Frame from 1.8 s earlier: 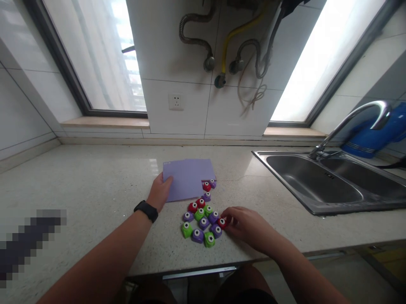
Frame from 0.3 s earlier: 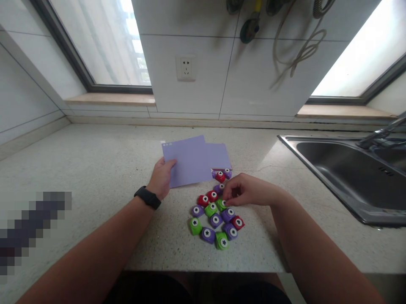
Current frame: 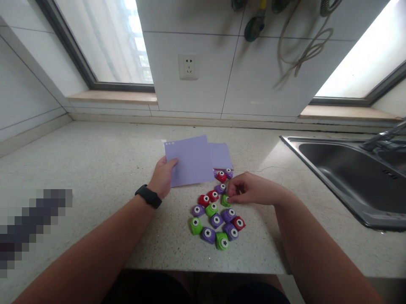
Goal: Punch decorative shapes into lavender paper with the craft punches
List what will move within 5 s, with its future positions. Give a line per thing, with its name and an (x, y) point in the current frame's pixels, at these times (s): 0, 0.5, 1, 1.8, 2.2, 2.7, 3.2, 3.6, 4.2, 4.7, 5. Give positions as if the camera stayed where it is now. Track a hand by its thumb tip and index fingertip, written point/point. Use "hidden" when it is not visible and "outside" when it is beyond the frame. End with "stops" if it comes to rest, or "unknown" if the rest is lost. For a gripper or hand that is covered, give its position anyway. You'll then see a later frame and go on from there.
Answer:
green craft punch: (226, 201) (230, 201) (234, 202) (237, 188) (236, 177) (233, 172) (241, 161) (248, 155) (228, 180) (233, 178) (231, 187)
left hand: (180, 159)/(181, 154) (182, 160)/(182, 155) (183, 160)/(184, 155) (183, 160)/(184, 155) (182, 158)/(182, 155) (182, 158)/(183, 154) (182, 158)/(182, 154) (182, 159)/(177, 152) (179, 155)/(174, 147) (179, 155)/(176, 147) (182, 157)/(179, 149)
right hand: (229, 201)/(234, 201) (231, 203)/(233, 201) (233, 205)/(230, 202) (234, 188)/(230, 183) (239, 181)/(233, 172) (237, 179)/(235, 168) (242, 164)/(240, 156) (248, 158)/(254, 153) (230, 187)/(229, 176) (236, 185)/(236, 174) (235, 196)/(233, 182)

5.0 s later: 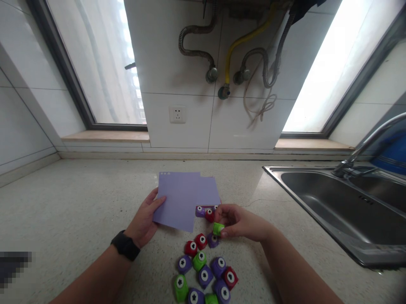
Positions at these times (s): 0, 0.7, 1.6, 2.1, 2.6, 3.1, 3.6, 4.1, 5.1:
lavender paper sheet with punched corner: (178, 200) (187, 214) (189, 240) (191, 246) stops
green craft punch: (218, 229) (222, 201) (222, 198) (214, 209) (211, 209) stops
left hand: (167, 197)/(166, 187) (176, 204)/(176, 195) (181, 211)/(180, 209) (184, 215)/(185, 212) (183, 214)/(185, 212) stops
right hand: (221, 240)/(219, 223) (221, 210)/(223, 197) (223, 199)/(220, 196) (210, 216)/(211, 207) (209, 218)/(211, 205) (207, 221)/(211, 205) (209, 217)/(213, 205) stops

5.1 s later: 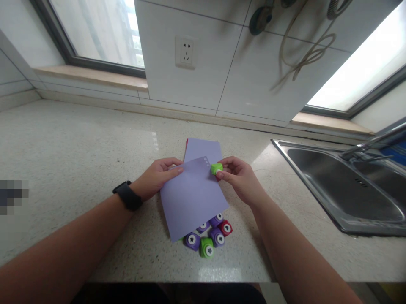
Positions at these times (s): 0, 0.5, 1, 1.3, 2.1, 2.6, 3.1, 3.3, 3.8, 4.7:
green craft punch: (216, 169) (214, 169) (212, 172) (211, 173) (211, 175) (212, 176) (211, 177) (211, 176) (209, 175) (213, 180)
right hand: (215, 174)/(219, 166) (213, 177)/(216, 167) (213, 177)/(214, 169) (211, 179)/(212, 170) (210, 182)/(211, 172) (209, 183)/(212, 175) (208, 184)/(211, 175) (208, 183)/(212, 174) (206, 182)/(210, 171) (206, 191)/(208, 177)

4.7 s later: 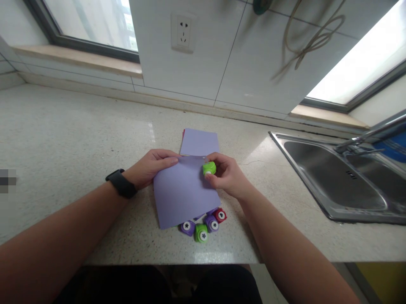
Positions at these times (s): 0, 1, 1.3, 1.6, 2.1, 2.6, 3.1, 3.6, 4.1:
lavender paper sheet with punched corner: (185, 191) (191, 183) (194, 181) (195, 181) (200, 181) stops
green craft punch: (209, 169) (217, 161) (223, 156) (227, 149) (217, 181) (214, 194) (214, 197) (215, 195) (223, 190)
left hand: (179, 161)/(182, 161) (179, 170)/(188, 155) (180, 167)/(185, 155) (180, 157)/(174, 139) (202, 188)/(214, 174) (205, 199)/(210, 190) (206, 206)/(211, 196) (208, 201)/(214, 194) (207, 197)/(227, 185)
right hand: (201, 180)/(204, 166) (210, 169)/(212, 157) (214, 163)/(218, 153) (220, 160)/(230, 146) (213, 193)/(228, 175) (217, 207)/(219, 192) (216, 211)/(221, 196) (214, 208)/(220, 194) (215, 203)/(228, 184)

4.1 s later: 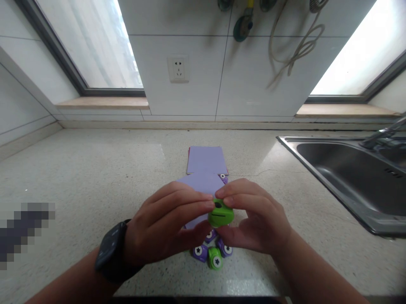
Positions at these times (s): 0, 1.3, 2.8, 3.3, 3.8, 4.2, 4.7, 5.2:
lavender paper sheet with punched corner: (200, 191) (200, 191) (200, 191) (200, 191) (200, 191) (206, 200) (196, 201) (202, 218)
green craft punch: (221, 214) (228, 186) (230, 183) (226, 179) (227, 174) (224, 170) stops
left hand: (209, 221)/(221, 210) (184, 182)/(188, 184) (183, 180)/(187, 185) (184, 180)/(187, 185) (183, 178)/(184, 178) (192, 186)/(189, 174) (194, 190)/(188, 172) (189, 178)/(190, 179)
right hand: (217, 227)/(222, 209) (222, 196)/(222, 179) (222, 196)/(225, 176) (220, 192)/(217, 170) (213, 181)/(218, 170) (217, 178)/(218, 163) (219, 181)/(218, 166) (218, 183)/(218, 168)

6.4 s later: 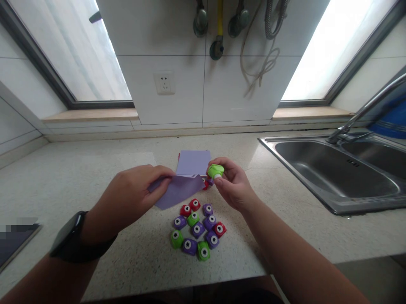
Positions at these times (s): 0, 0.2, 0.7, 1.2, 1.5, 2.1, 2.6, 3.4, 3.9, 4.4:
lavender paper sheet with punched corner: (178, 190) (177, 191) (178, 188) (175, 189) (175, 189) (177, 191) (176, 197) (176, 199) (175, 214) (175, 220)
green craft punch: (216, 171) (213, 177) (214, 178) (208, 178) (206, 178) (207, 176) (208, 172) (202, 181) (202, 192) (200, 193)
left hand: (169, 181)/(174, 178) (168, 182)/(173, 179) (168, 181)/(172, 177) (168, 180)/(173, 177) (168, 181)/(173, 177) (169, 181)/(173, 178) (170, 179)/(172, 177) (171, 184)/(174, 181) (172, 189)/(176, 188) (173, 189)/(173, 192)
right hand: (212, 182)/(212, 165) (211, 189)/(211, 170) (208, 197)/(212, 171) (202, 194)/(207, 171) (201, 193)/(204, 171) (203, 191)/(205, 169) (209, 183)/(207, 166) (199, 197)/(200, 177) (199, 207)/(197, 185) (196, 207)/(197, 189)

